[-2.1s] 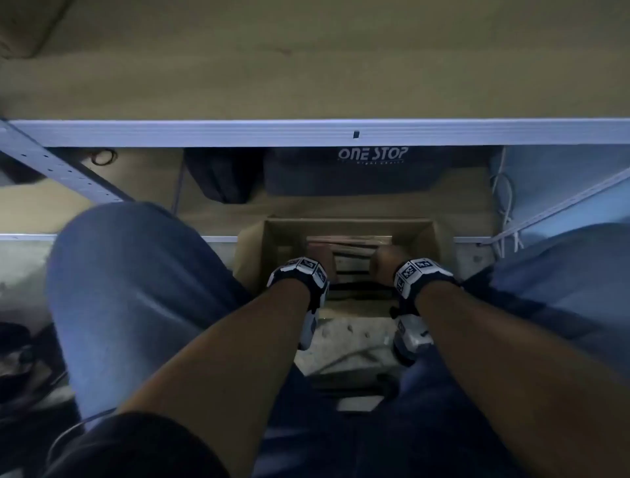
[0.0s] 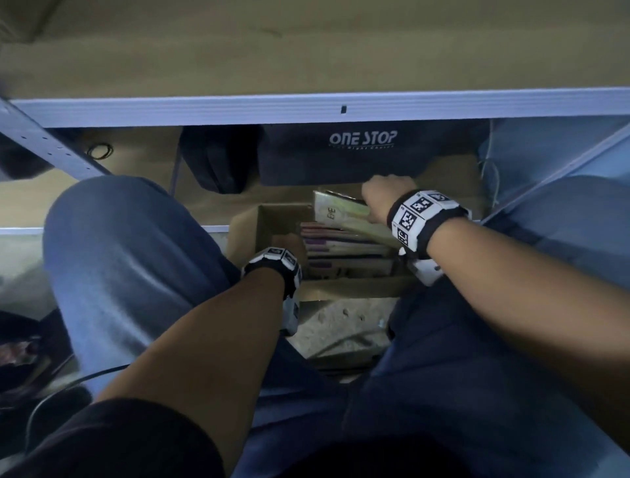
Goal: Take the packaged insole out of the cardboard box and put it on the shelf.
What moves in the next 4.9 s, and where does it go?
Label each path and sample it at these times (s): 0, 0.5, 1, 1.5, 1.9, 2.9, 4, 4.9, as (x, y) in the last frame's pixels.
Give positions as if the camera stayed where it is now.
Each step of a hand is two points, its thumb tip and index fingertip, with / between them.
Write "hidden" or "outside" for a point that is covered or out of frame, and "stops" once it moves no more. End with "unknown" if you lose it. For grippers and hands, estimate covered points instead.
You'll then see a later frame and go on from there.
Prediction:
green insole packet bunch: (356, 217) (409, 187) (396, 182) (389, 174) (386, 177) (472, 156) outside outside
purple and beige packet bunch: hidden hidden hidden hidden hidden (378, 224) outside (125, 13)
left hand: (302, 268)/(295, 264) (335, 262)/(331, 258) (339, 255)/(336, 247) (340, 262)/(338, 256) (338, 258)/(349, 243) (361, 204)/(364, 199) outside outside/(76, 3)
right hand: (369, 213)/(372, 204) (418, 185)/(438, 184) (402, 183)/(417, 180) (397, 178)/(418, 171) (397, 181)/(415, 175) (486, 148)/(513, 155) outside outside

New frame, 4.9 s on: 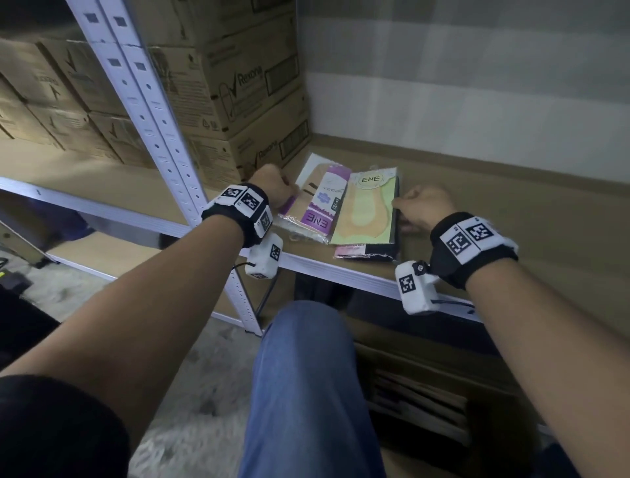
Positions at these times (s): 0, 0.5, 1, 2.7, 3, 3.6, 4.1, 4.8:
purple and beige packet bunch: (315, 197) (317, 204) (319, 211) stops
pink and black packet bunch: hidden hidden hidden hidden hidden (431, 403) (548, 407) (560, 410)
left hand: (299, 187)/(289, 188) (395, 190)/(388, 177) (486, 347)/(482, 334) (367, 403)/(366, 389) (369, 399)/(367, 388) (369, 387)/(362, 367) (388, 403)/(385, 394) (377, 416)/(368, 401)
right hand: (395, 202)/(400, 208) (463, 218)/(457, 214) (518, 353)/(515, 357) (414, 410)/(415, 413) (412, 405)/(406, 403) (464, 411)/(458, 399) (563, 410)/(571, 410) (571, 418)/(582, 417)

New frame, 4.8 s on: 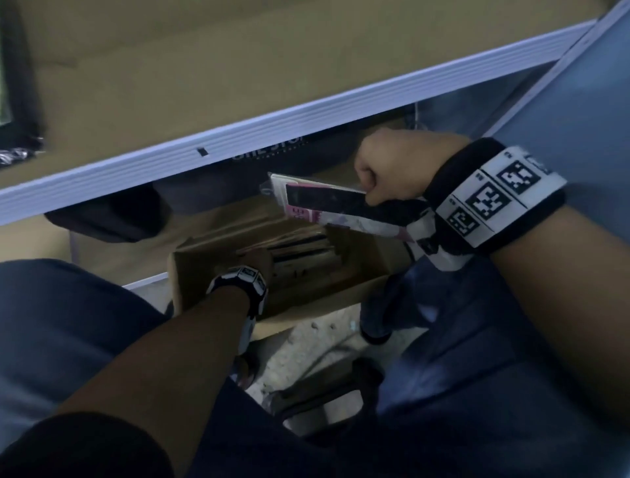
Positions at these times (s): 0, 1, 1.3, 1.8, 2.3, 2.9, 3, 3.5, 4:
pink and black packet bunch: (345, 207) (362, 224) (392, 214) outside hidden outside outside outside outside
purple and beige packet bunch: hidden (309, 265) (310, 251) (218, 171) outside outside outside outside outside
left hand: (268, 282)/(258, 275) (270, 258)/(274, 258) (278, 247)/(282, 246) (167, 154)/(161, 151) outside outside outside outside (85, 143)/(88, 111)
right hand: (366, 203)/(373, 195) (389, 209)/(391, 207) (428, 192)/(435, 193) outside unknown

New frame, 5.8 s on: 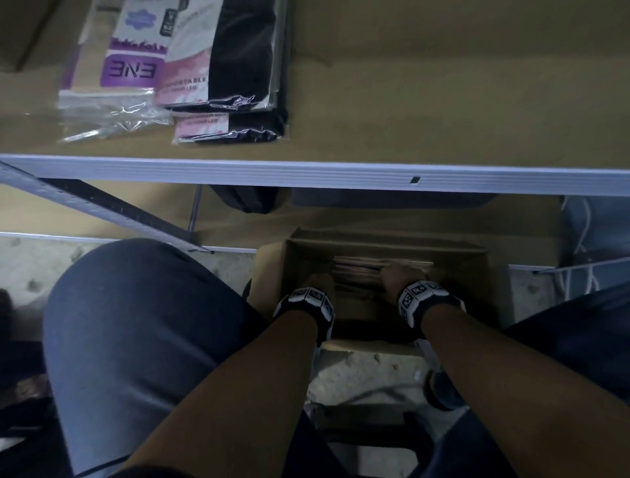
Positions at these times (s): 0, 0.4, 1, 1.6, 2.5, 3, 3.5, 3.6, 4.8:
purple and beige packet bunch: hidden hidden (372, 289) (424, 298) (518, 284) (513, 261) (514, 268) (516, 276) hidden
pink and beige packet bunch: hidden hidden hidden hidden (400, 271) (400, 277) (398, 279) (402, 279) (423, 103)

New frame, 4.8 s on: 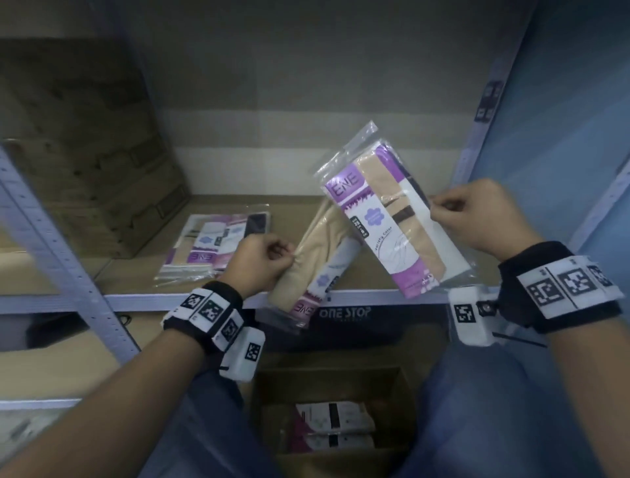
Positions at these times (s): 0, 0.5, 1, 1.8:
purple and beige packet bunch: (394, 217) (254, 211) (240, 230) (242, 238)
pink and beige packet bunch: (315, 261) (202, 223) (190, 242) (187, 250)
left hand: (291, 258)/(293, 255) (176, 220)/(179, 222) (167, 233)/(165, 238) (285, 286)/(284, 279)
right hand: (430, 210)/(432, 220) (284, 210)/(282, 214) (262, 228)/(264, 233) (317, 296)/(316, 300)

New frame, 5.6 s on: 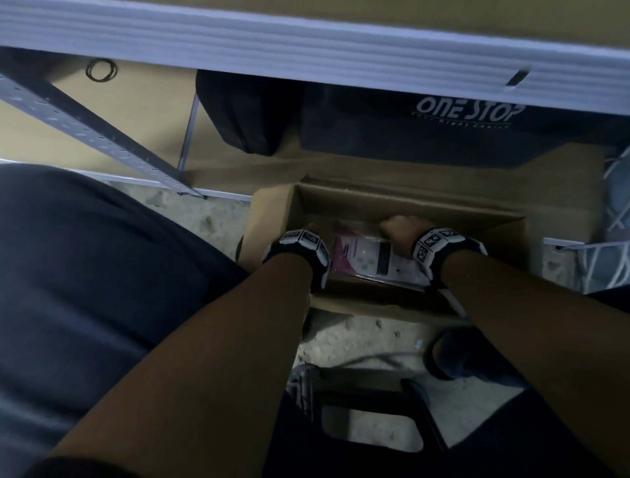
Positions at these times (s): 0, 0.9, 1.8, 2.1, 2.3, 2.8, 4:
pink and beige packet: (379, 259) outside hidden hidden hidden hidden hidden
pink and beige packet: (385, 259) (385, 259) (385, 259) (385, 259) (385, 259) hidden outside
right hand: (396, 243)/(387, 237) (608, 229)/(580, 226) unknown

